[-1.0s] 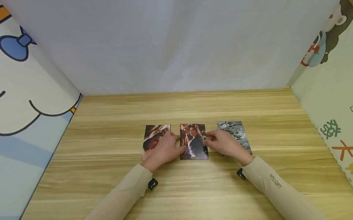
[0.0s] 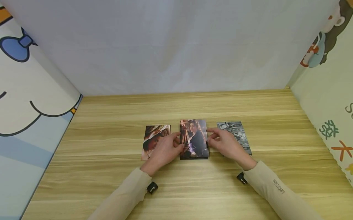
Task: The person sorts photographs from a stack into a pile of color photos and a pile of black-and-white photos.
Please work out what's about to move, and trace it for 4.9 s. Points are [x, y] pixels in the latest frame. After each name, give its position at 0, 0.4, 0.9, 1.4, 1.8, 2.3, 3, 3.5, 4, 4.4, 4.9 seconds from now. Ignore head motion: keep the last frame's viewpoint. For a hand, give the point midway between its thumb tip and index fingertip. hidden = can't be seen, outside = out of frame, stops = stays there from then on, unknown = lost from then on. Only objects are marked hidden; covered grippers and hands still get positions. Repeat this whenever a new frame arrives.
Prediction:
color photo of a woman in dark clothes: [194, 139] [194, 137] [194, 137] [192, 135] [189, 134] [186, 134] [177, 134] [169, 135] [164, 136] [161, 138] [158, 139]
left hand: [180, 137] [178, 136] [178, 135] [175, 135] [174, 134] [169, 134] [161, 135] [154, 136] [149, 137] [146, 137] [143, 137]
right hand: [204, 133] [204, 133] [204, 133] [202, 132] [201, 132] [197, 132] [188, 132] [181, 129] [176, 129] [172, 131] [169, 132]

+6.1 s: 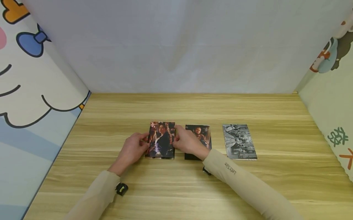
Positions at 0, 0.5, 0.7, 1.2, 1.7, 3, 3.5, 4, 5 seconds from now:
left hand: [147, 138] [147, 138] [148, 138] [148, 139] [150, 138] [166, 133] [176, 133] [184, 135] [188, 138]
right hand: [173, 132] [172, 134] [172, 134] [173, 134] [171, 134] [187, 131] [197, 131] [205, 131] [207, 134]

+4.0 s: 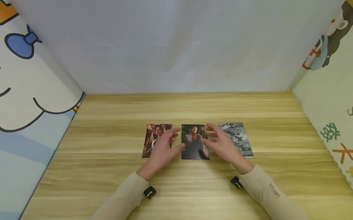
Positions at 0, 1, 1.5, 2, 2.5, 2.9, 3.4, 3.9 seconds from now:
dark color photo of an embracing couple: [195, 142] [195, 142] [195, 141] [194, 140] [193, 139] [191, 137] [186, 137] [180, 136]
left hand: [180, 134] [184, 138] [183, 137] [180, 135] [176, 134] [174, 133] [170, 132] [164, 132]
right hand: [201, 131] [203, 133] [204, 132] [204, 130] [204, 129] [201, 128] [197, 128] [192, 128]

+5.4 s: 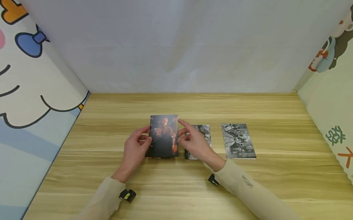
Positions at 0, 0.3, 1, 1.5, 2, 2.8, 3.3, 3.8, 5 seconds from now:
right hand: [177, 128] [174, 128] [172, 128] [172, 129] [172, 131] stops

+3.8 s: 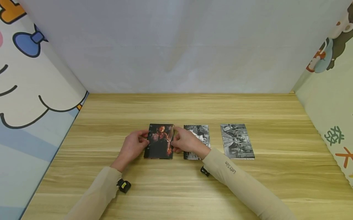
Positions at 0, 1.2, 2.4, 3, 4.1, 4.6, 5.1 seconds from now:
left hand: [147, 135] [148, 135] [159, 130] [177, 133] [183, 138] [184, 138] [182, 135]
right hand: [170, 133] [170, 133] [185, 128] [200, 129] [207, 135] [207, 134] [209, 132]

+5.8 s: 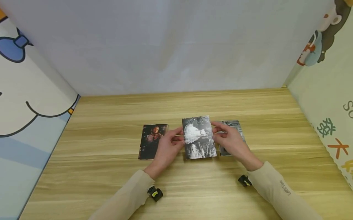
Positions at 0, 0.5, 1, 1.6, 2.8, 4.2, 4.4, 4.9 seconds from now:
black-and-white photo of a white dress: [199, 137] [207, 136] [215, 135] [221, 134] [229, 134] [231, 137] stops
left hand: [181, 133] [189, 131] [196, 130] [203, 129] [211, 129] [212, 132] stops
right hand: [208, 128] [216, 127] [223, 127] [229, 126] [236, 125] [236, 129] stops

